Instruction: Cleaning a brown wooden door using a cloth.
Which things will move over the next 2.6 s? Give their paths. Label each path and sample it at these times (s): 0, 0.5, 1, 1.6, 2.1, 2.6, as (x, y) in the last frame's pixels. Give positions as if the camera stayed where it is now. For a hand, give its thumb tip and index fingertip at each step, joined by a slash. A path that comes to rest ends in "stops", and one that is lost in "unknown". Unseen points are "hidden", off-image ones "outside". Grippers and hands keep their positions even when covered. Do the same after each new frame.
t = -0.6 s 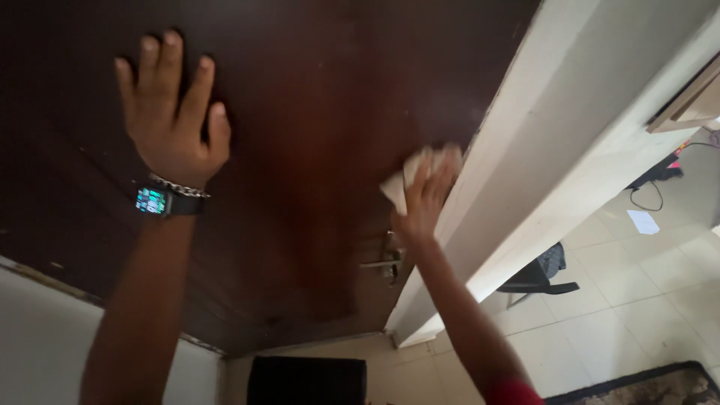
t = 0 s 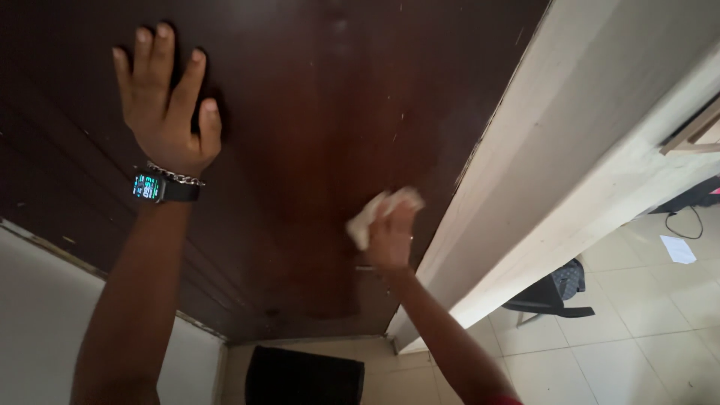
off-white cleaning cloth: (380, 214) (357, 155) (364, 42) (388, 94) (298, 222) (310, 165)
left hand: (209, 98)/(199, 51) (202, 100)/(193, 54) (230, 109)/(219, 65) (248, 111)/(237, 66) (260, 121)/(259, 77) (311, 194)/(301, 156)
right hand: (380, 212)/(403, 190) (350, 165)/(369, 140) (350, 77)/(364, 25) (373, 122)/(391, 90) (302, 234)/(284, 225) (323, 116)/(319, 110)

